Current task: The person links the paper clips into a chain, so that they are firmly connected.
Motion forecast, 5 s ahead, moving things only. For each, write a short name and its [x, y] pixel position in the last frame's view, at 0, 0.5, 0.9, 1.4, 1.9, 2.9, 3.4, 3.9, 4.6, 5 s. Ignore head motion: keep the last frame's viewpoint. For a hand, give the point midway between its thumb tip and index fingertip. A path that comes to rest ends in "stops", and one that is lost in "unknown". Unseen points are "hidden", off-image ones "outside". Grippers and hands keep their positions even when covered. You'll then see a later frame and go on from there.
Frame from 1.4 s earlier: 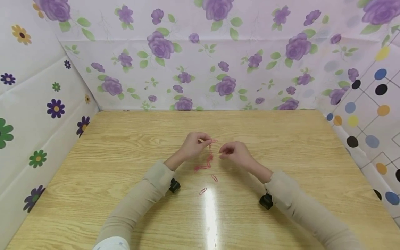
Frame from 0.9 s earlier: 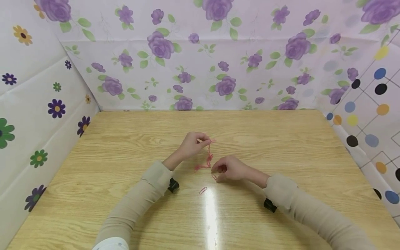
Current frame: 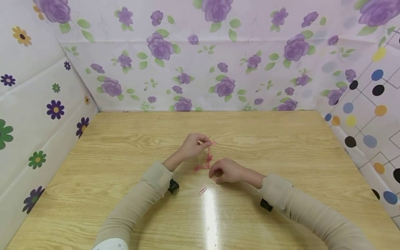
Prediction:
pink paper clip: [214, 178] [218, 172] [226, 153] [222, 149] [220, 148] [216, 147] hidden hidden hidden hidden
pink paper clip: [202, 191] [202, 191] [202, 191] [202, 191] [202, 191] [202, 191] [202, 191] [203, 194] [223, 164] [225, 159]
left hand: [208, 144] [209, 144] [211, 146] [213, 147] [213, 147] [212, 148] [203, 150] [199, 154] [206, 157] [213, 160]
right hand: [211, 178] [214, 171] [223, 153] [223, 149] [221, 149] [218, 157] [203, 186] [204, 191] [220, 163] [222, 156]

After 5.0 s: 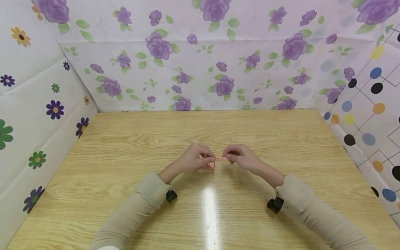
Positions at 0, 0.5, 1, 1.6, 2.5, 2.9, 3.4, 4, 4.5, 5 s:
pink paper clip chain: [211, 165] [214, 166] [215, 163] [216, 162] [221, 163] [223, 164] [225, 166] [225, 168] [221, 172] [223, 174]
left hand: [212, 159] [215, 159] [215, 156] [215, 154] [197, 165] [194, 167] [195, 153] [205, 146] [208, 146] [211, 151]
right hand: [222, 155] [221, 156] [220, 154] [218, 157] [236, 152] [243, 153] [250, 145] [239, 149] [229, 154] [227, 154]

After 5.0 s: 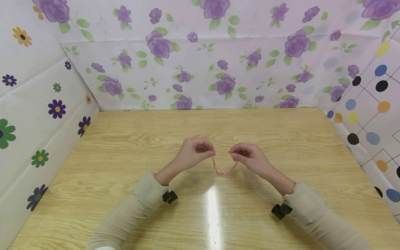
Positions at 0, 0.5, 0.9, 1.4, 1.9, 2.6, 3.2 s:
left hand: [212, 151] [213, 151] [213, 155] [213, 153] [217, 152] [221, 159] [214, 155]

